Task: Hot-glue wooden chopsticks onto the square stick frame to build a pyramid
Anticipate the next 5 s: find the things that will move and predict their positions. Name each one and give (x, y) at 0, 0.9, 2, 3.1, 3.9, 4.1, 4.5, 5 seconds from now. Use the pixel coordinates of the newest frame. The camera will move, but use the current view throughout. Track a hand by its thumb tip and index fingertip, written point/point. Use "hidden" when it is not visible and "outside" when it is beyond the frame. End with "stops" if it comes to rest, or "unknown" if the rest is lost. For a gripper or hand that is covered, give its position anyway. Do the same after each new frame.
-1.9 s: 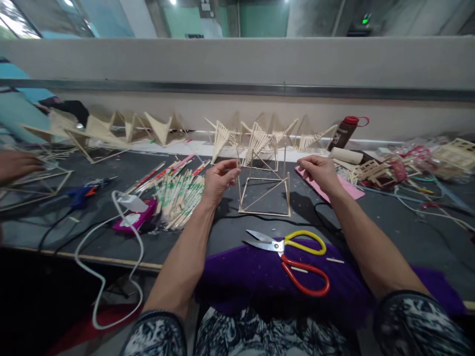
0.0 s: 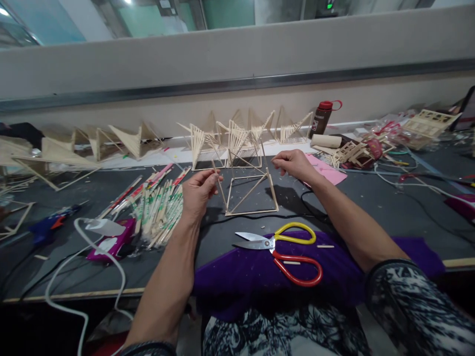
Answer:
left hand: (218, 175)/(219, 171) (219, 176)/(218, 173) (219, 167)/(220, 166) (224, 166)/(223, 158) (229, 164)/(229, 155) stops
right hand: (275, 163)/(273, 167) (276, 161)/(275, 165) (276, 160)/(274, 163) (235, 150)/(236, 157) (234, 150)/(230, 152) stops

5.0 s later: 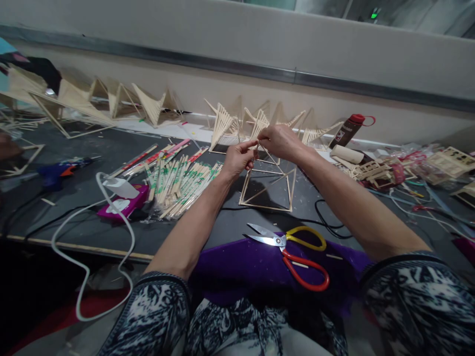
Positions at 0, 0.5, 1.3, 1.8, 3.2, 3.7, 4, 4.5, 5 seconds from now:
pink hot glue gun: hidden hidden hidden hidden (341, 177) (353, 161) (362, 153) (319, 131) (298, 134)
right hand: (264, 141)/(258, 142) (265, 141)/(260, 144) (265, 142)/(259, 144) (264, 141)/(261, 146) (341, 177)/(343, 184) (349, 169)/(350, 172) (349, 170)/(352, 162) (310, 155)/(308, 146) (299, 141)/(295, 148)

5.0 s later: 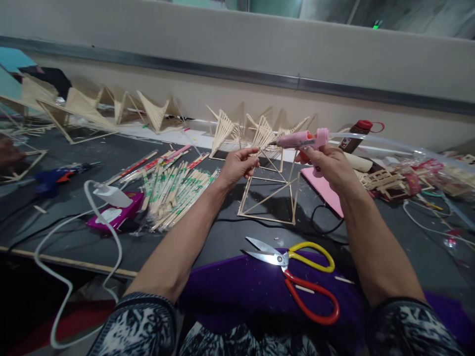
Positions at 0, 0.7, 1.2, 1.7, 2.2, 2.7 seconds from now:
pink hot glue gun: (303, 141) (295, 144) stops
right hand: (303, 148)/(299, 156) (294, 149)/(295, 166) stops

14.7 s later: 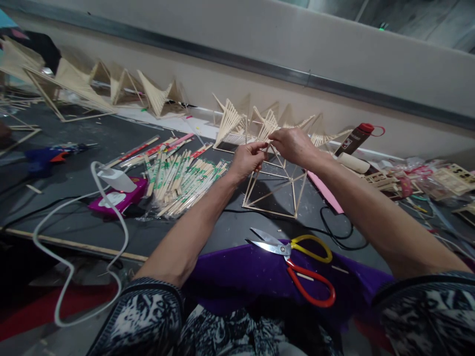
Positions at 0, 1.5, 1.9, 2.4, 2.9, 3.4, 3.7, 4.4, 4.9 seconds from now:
left hand: (267, 157)/(269, 146) (267, 154)/(269, 146) (268, 156)/(269, 146) (268, 156)/(270, 146) (269, 156)/(271, 147) (270, 156)/(271, 147) (268, 155)/(270, 145) (264, 149)/(263, 146) (248, 141)/(246, 138)
right hand: (274, 142)/(271, 146) (273, 152)/(269, 152) (276, 150)/(272, 152) (277, 150)/(273, 151) (278, 150)/(273, 151) (278, 150)/(273, 151) (279, 151)/(276, 156) (299, 137)/(295, 142) (340, 180)/(337, 189)

